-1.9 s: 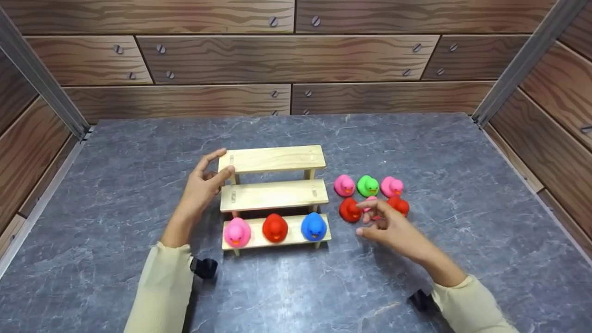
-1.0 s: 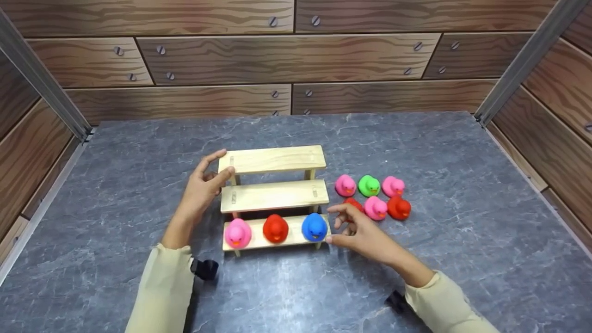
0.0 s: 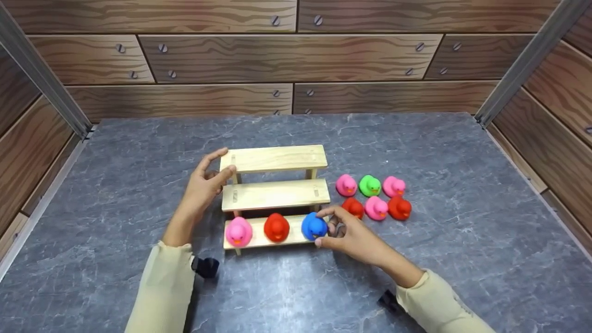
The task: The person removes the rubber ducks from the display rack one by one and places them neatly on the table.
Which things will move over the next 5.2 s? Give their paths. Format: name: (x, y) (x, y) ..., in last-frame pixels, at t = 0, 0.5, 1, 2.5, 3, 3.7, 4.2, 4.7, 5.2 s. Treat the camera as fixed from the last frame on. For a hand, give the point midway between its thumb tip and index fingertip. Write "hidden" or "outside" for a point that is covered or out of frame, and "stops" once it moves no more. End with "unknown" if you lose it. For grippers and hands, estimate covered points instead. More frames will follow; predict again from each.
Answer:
blue rubber duck: (314, 227) (314, 227) (313, 227) (359, 230) stops
right hand: (324, 233) (322, 233) (323, 234) (368, 236) (368, 238) (367, 238) (370, 234) (360, 236) (349, 236)

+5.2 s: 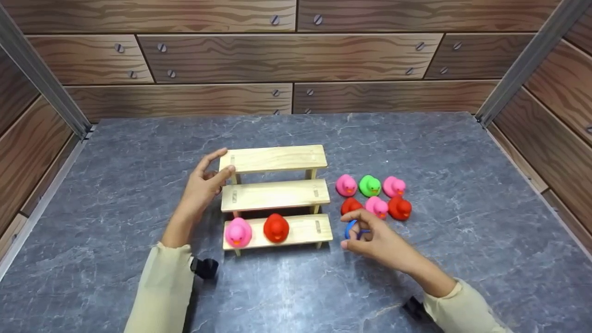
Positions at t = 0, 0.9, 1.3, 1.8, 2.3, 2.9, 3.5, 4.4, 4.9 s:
red rubber duck: (276, 228) (276, 228) (276, 228) (276, 228) (275, 228) (276, 228) (286, 229) (325, 227) (345, 225)
right hand: (349, 236) (317, 238) (305, 237) (294, 236) (286, 235) (287, 234) (297, 235) (336, 235) (356, 233)

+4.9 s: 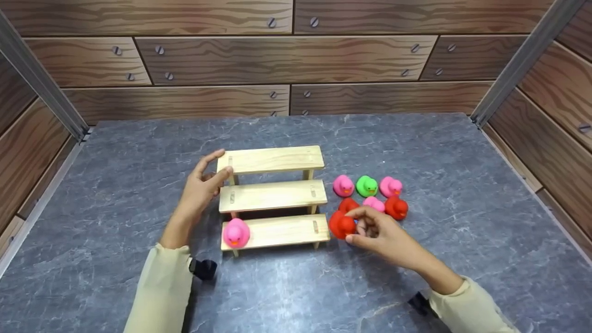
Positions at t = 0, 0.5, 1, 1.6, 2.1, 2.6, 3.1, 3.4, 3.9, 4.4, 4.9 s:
red rubber duck: (342, 225) (361, 226) (376, 227) (382, 232) stops
right hand: (353, 233) (371, 232) (386, 234) (391, 237) (391, 238) (391, 237) (394, 235) (395, 234) (376, 234) (340, 236) (307, 234)

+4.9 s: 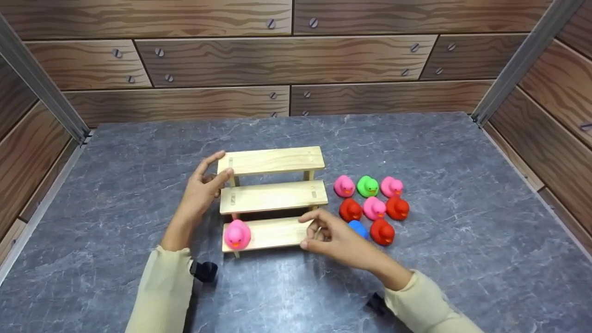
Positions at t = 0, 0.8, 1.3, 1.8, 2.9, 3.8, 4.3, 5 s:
pink rubber duck: (237, 235) (237, 235) (237, 235) (237, 235) (250, 236) (320, 226) (355, 220) (398, 226)
right hand: (308, 235) (272, 234) (254, 238) (246, 240) (261, 242) (329, 232) (366, 226) (409, 231)

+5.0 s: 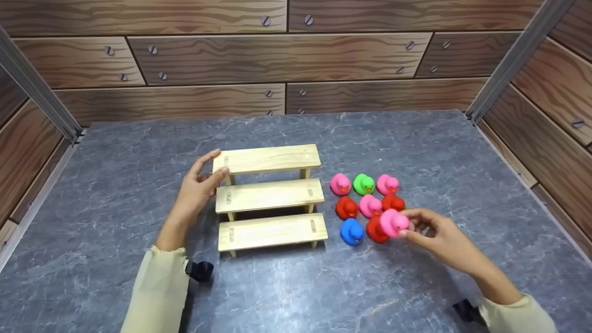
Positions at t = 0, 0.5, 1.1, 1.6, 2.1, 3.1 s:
pink rubber duck: (394, 223) (415, 222) (413, 230) (407, 230) stops
right hand: (404, 228) (425, 228) (422, 234) (415, 233) stops

